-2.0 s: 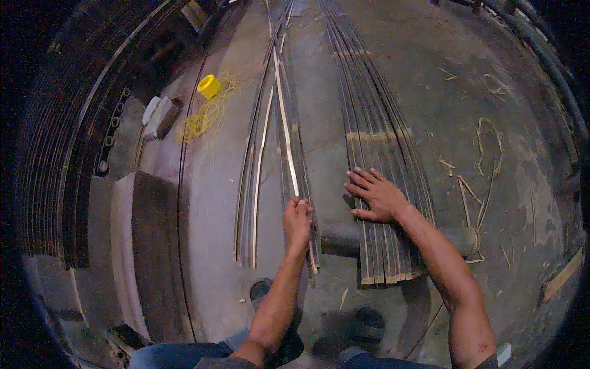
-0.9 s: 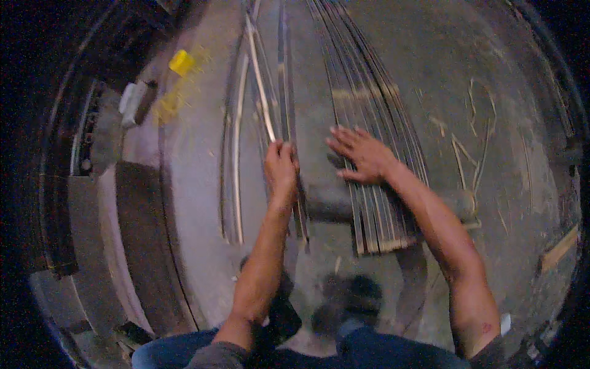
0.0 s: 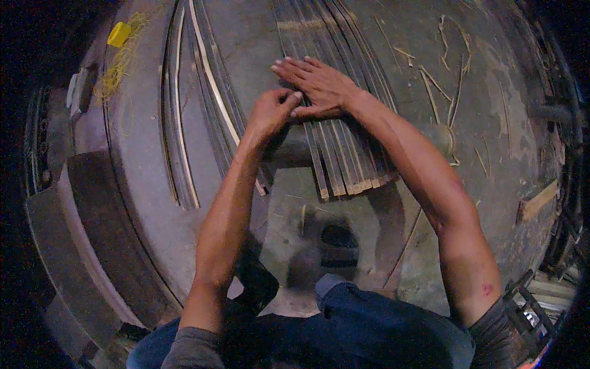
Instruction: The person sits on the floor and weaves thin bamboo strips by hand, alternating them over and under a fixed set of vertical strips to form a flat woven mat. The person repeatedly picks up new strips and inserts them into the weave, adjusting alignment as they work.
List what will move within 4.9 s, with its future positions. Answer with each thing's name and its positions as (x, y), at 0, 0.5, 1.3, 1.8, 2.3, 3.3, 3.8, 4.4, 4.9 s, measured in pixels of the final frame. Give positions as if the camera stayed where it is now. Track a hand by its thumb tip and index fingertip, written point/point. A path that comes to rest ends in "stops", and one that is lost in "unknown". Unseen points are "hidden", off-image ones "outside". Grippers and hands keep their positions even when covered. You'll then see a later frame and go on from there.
long dark bamboo strip: (282, 28) (201, 32) hidden hidden hidden hidden hidden hidden hidden
long dark bamboo strip: hidden (290, 29) (287, 25) (238, 18) (161, 55) hidden hidden hidden hidden
long dark bamboo strip: hidden hidden hidden hidden (301, 36) (293, 25) (213, 27) hidden hidden
left hand: (293, 94)/(292, 98) (219, 104)/(225, 104) (289, 93)/(288, 97) (244, 87)/(246, 86) (153, 121)/(152, 120) (322, 120)/(314, 112) (234, 103)/(237, 102) (229, 122)/(212, 113) (307, 99)/(307, 103)
right hand: (290, 114)/(276, 67) (292, 117)/(282, 75) (288, 114)/(276, 66) (300, 115)/(289, 70) unknown

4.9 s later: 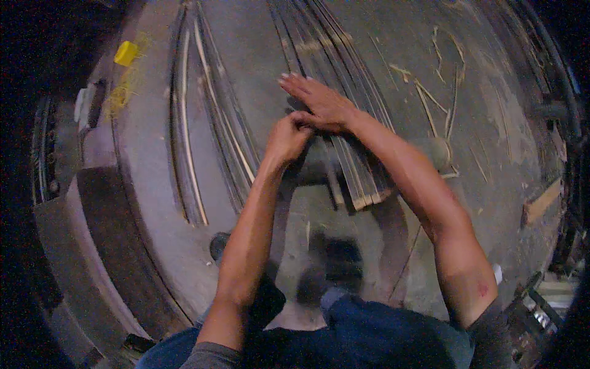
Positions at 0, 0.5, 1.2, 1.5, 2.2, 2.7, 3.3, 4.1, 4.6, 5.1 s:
long dark bamboo strip: (291, 46) (166, 81) hidden hidden hidden hidden hidden hidden hidden hidden
long dark bamboo strip: hidden (303, 52) (302, 49) (235, 48) hidden hidden hidden hidden hidden hidden
long dark bamboo strip: hidden hidden hidden (309, 50) (309, 50) (286, 49) (163, 83) hidden hidden hidden
long dark bamboo strip: hidden hidden hidden hidden hidden hidden (308, 45) (308, 45) (259, 32) (198, 43)
left hand: (308, 120)/(308, 123) (161, 144)/(160, 141) (323, 131)/(321, 127) (252, 110)/(254, 112) (233, 142)/(217, 130) (303, 112)/(307, 117) (158, 152)/(160, 149) (285, 115)/(282, 108) (284, 107)/(288, 111) (231, 136)/(234, 132)
right hand: (292, 118)/(284, 81) (298, 125)/(289, 89) (291, 108)/(287, 74) (294, 116)/(291, 77) (302, 114)/(296, 78) (289, 100)/(291, 63) (299, 108)/(300, 72) (352, 119)/(336, 82) (349, 129)/(332, 90) unknown

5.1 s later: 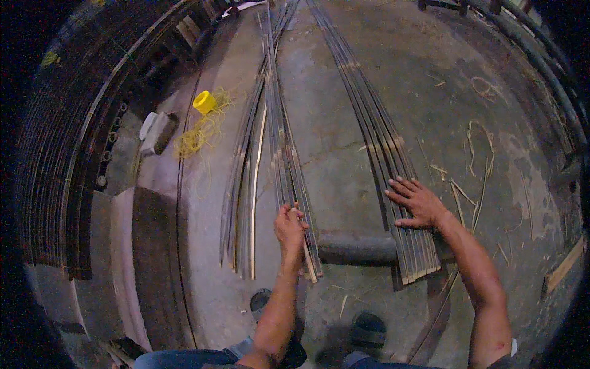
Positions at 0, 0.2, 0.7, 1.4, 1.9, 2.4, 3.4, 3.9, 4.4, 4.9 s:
long dark bamboo strip: (372, 148) (372, 148) (370, 142) (235, 148) hidden hidden hidden hidden hidden hidden
long dark bamboo strip: hidden hidden hidden (385, 150) (385, 150) (379, 140) (280, 140) hidden hidden hidden
long dark bamboo strip: hidden hidden hidden hidden hidden hidden (389, 141) (389, 141) (343, 127) (241, 147)
left hand: (293, 209)/(296, 206) (277, 217)/(264, 209) (384, 204)/(379, 202) (256, 187)/(253, 183) (293, 197)/(291, 188) (392, 202)/(387, 200) (292, 213)/(289, 208) (384, 196)/(384, 197) (349, 183)/(353, 186) (225, 180)/(222, 176)

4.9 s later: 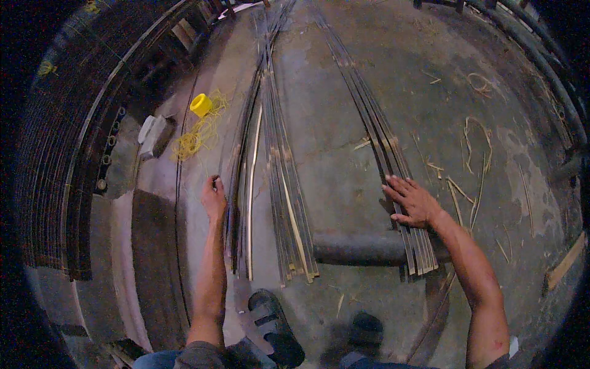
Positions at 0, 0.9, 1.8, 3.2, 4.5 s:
long dark bamboo strip: (380, 144) (378, 135) (289, 131) hidden hidden
long dark bamboo strip: hidden hidden (384, 141) (226, 147) hidden
long dark bamboo strip: hidden hidden hidden (385, 143) (316, 125)
left hand: (220, 181)/(217, 176) (399, 203)/(396, 204) (315, 209)/(315, 203) (231, 209)/(234, 211) (337, 253)/(346, 251)

